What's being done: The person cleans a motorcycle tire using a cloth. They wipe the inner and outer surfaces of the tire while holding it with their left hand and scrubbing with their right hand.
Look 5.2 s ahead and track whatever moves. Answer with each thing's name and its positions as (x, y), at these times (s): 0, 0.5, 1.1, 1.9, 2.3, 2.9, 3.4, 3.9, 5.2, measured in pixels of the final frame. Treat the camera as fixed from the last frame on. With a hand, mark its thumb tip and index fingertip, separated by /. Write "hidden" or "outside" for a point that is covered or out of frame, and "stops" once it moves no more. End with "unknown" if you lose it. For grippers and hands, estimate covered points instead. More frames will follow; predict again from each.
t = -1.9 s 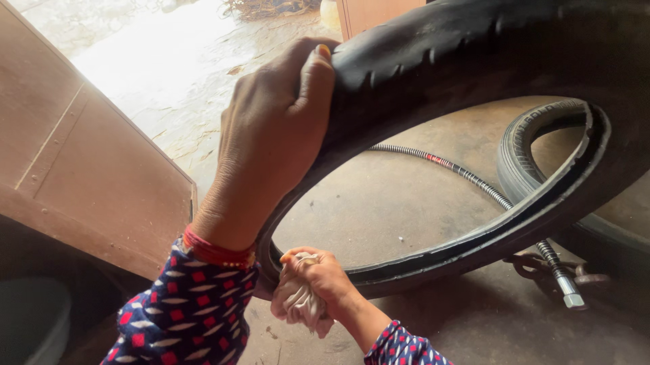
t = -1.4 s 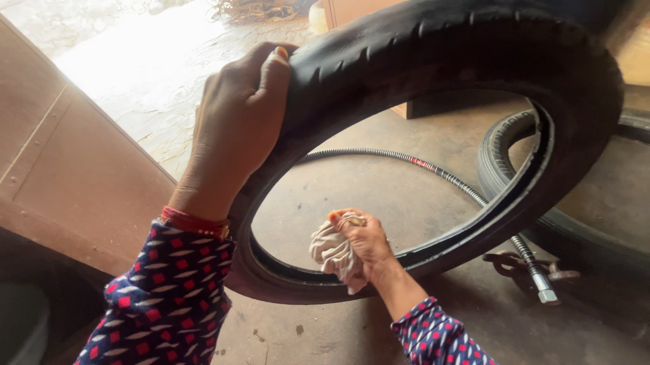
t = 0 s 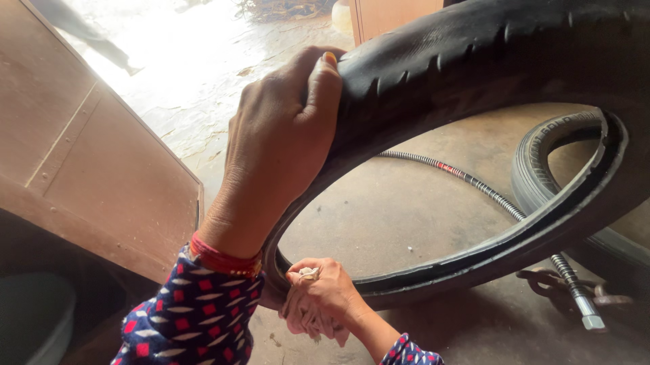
black motorcycle tire: (432, 83) (429, 83) (435, 76) (445, 75) (443, 81) (438, 75) (429, 74) (547, 36) (443, 76)
off-white cloth rag: (309, 307) (316, 307) (336, 303) (426, 316) (434, 335) (430, 282) (472, 168) (453, 100) (612, 59)
left hand: (323, 61)/(342, 57) (324, 62)/(341, 58) (320, 55)/(336, 56) (335, 46)/(347, 52) (336, 50)/(346, 54) (330, 54)/(341, 55) (333, 48)/(347, 57) (348, 88)/(361, 47) (335, 71)/(332, 57)
right hand: (291, 275)/(291, 278) (302, 274)/(300, 280) (327, 303)/(326, 263) (415, 306)/(414, 295) (398, 324)/(421, 304) (441, 267)/(441, 259) (500, 181)/(522, 148) (370, 182)/(357, 108) (637, 79)/(610, 25)

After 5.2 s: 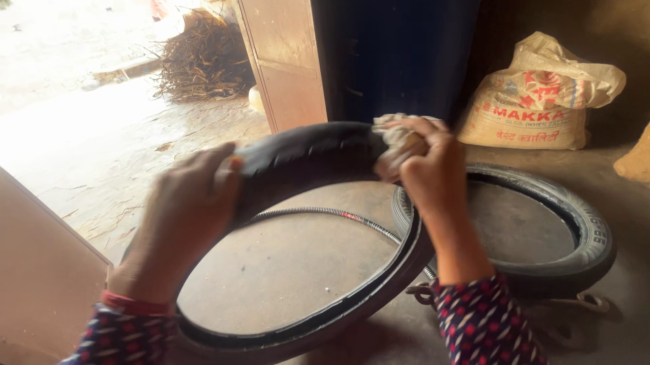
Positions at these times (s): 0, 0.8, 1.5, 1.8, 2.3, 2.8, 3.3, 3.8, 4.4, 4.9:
black motorcycle tire: (305, 157) (285, 178) (304, 160) (294, 167) (385, 155) (314, 160) (323, 162) (270, 180) (291, 166) (293, 166)
off-white cloth rag: (400, 142) (340, 139) (454, 156) (342, 150) (301, 164) (398, 154) (441, 119) (308, 151) (418, 147) (448, 166)
left hand: (232, 160)/(234, 148) (265, 152)/(269, 139) (255, 133)/(246, 138) (268, 128)/(268, 151) (269, 131)/(263, 132) (267, 126)/(277, 145) (270, 127)/(278, 146) (248, 136)/(256, 160) (234, 139)/(245, 147) (230, 146)/(236, 150)
right hand: (414, 152)/(394, 125) (333, 150)/(344, 130) (474, 146)/(462, 150) (332, 146)/(351, 129) (274, 176)/(300, 151) (388, 145)/(406, 133) (452, 128)/(453, 114) (281, 153)/(289, 135) (423, 139)/(418, 147) (449, 151)/(437, 155)

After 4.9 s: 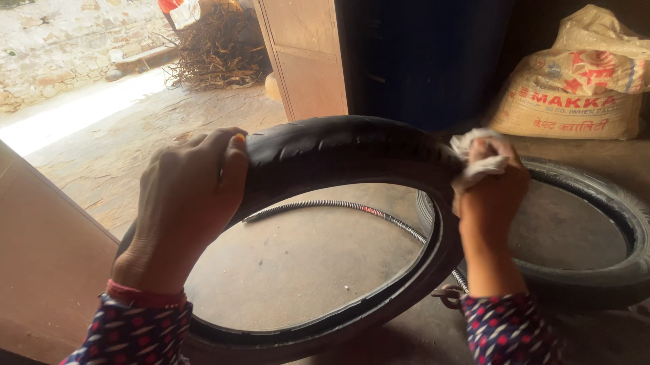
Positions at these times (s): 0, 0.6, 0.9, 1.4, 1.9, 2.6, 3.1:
black motorcycle tire: (305, 159) (290, 165) (291, 160) (298, 161) (262, 187) (305, 143) (298, 158)
off-white cloth rag: (477, 157) (362, 160) (434, 178) (389, 147) (286, 128) (413, 155) (411, 154)
left hand: (235, 137)/(242, 140) (263, 139)/(247, 156) (261, 136)/(244, 148) (254, 140)/(237, 152) (237, 133)/(237, 139) (297, 184)/(253, 128) (274, 207)/(235, 148)
right hand: (479, 141)/(465, 145) (352, 183)/(369, 161) (430, 181)/(442, 164) (398, 154)/(396, 130) (262, 144)/(275, 124) (359, 180)/(427, 135) (404, 178)/(405, 135)

